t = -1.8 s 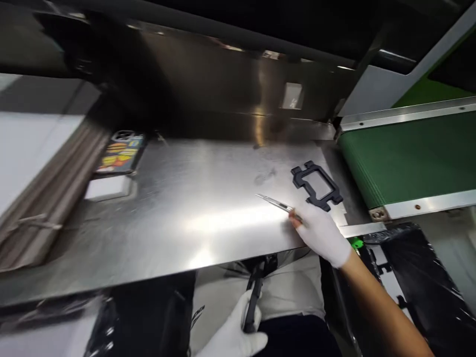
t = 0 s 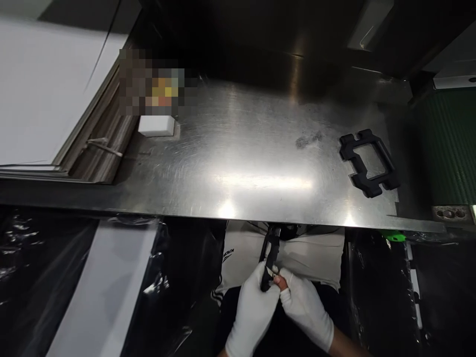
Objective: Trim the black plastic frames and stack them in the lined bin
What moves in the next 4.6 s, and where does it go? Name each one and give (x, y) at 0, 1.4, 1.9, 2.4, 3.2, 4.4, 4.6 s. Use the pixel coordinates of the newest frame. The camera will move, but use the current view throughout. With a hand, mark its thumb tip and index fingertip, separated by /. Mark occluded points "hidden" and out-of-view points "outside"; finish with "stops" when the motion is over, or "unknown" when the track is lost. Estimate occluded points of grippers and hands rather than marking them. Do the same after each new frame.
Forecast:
black plastic frame: (269, 258) (246, 263) (239, 261) (248, 265) (248, 265) (241, 236) (238, 224)
slim metal utility knife: hidden (280, 265) (273, 273) (273, 282) (273, 286) (304, 268) (306, 268)
left hand: (277, 284)/(280, 276) (255, 261)/(260, 255) (264, 278)/(261, 273) (269, 285)/(264, 284) (271, 282)/(263, 291) unknown

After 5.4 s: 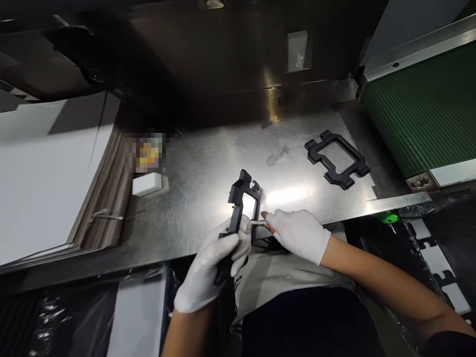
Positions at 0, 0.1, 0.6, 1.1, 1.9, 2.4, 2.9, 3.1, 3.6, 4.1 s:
black plastic frame: (242, 213) (244, 214) (245, 214) (226, 235) (230, 259) (255, 250) (255, 249) (236, 252) (164, 327) (215, 324)
slim metal utility knife: (263, 223) (266, 215) (263, 225) (276, 193) (289, 191) stops
white sponge block: (147, 183) (147, 183) (147, 183) (147, 183) (147, 183) (147, 183) (147, 183) (147, 183) (147, 183) (197, 218)
left hand: (240, 234)/(250, 237) (241, 234)/(251, 236) (246, 233)/(252, 238) (192, 265)/(215, 256) (196, 308)/(219, 296) (286, 287)/(280, 266) (282, 284)/(279, 256) (258, 289)/(256, 275) outside/(184, 308) outside/(232, 321)
right hand: (271, 223)/(268, 218) (276, 215)/(272, 208) (271, 225)/(269, 218) (283, 201)/(279, 188) (289, 218)/(286, 205) (258, 269)/(248, 245) (244, 279)/(244, 257) (245, 286)/(246, 232) (166, 199)/(158, 189) (191, 226)/(182, 216)

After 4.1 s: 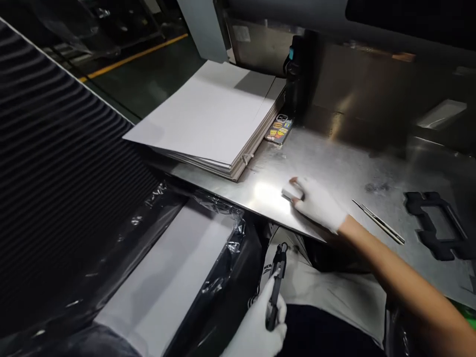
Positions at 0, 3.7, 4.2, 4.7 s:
black plastic frame: (277, 286) (305, 270) (306, 264) (303, 272)
white sponge block: (292, 193) (312, 295) (314, 284) (325, 262)
left hand: (287, 326)/(291, 295) (309, 310)/(308, 267) (307, 312)/(312, 278) (298, 316)/(307, 274)
right hand: (295, 198)/(291, 186) (316, 302)/(305, 278) (315, 300)/(304, 278) (323, 277)/(317, 257)

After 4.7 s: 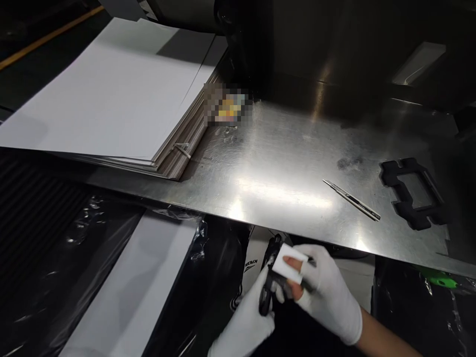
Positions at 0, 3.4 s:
black plastic frame: (272, 273) (191, 243)
black plastic frame: (411, 193) (295, 279)
slim metal utility knife: (353, 199) (345, 286)
white sponge block: (290, 263) (222, 132)
left hand: (272, 317)/(281, 270) (297, 307)/(295, 297)
right hand: (292, 277)/(282, 257) (349, 283)/(350, 301)

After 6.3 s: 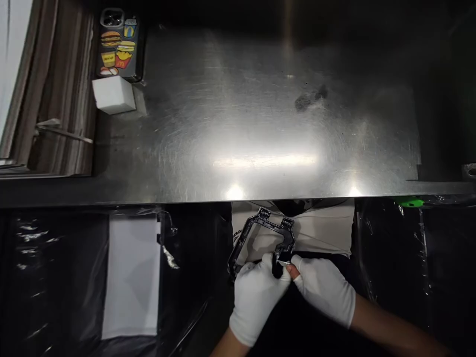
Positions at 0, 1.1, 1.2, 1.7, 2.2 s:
black plastic frame: (260, 243) (217, 247) (223, 198) (265, 151) (268, 152)
slim metal utility knife: (287, 264) (368, 185) (379, 175) (281, 180) (298, 150)
left hand: (282, 261)/(272, 269) (199, 258)/(225, 294) (204, 203)/(234, 234) (263, 131)/(275, 161) (269, 131)/(279, 163)

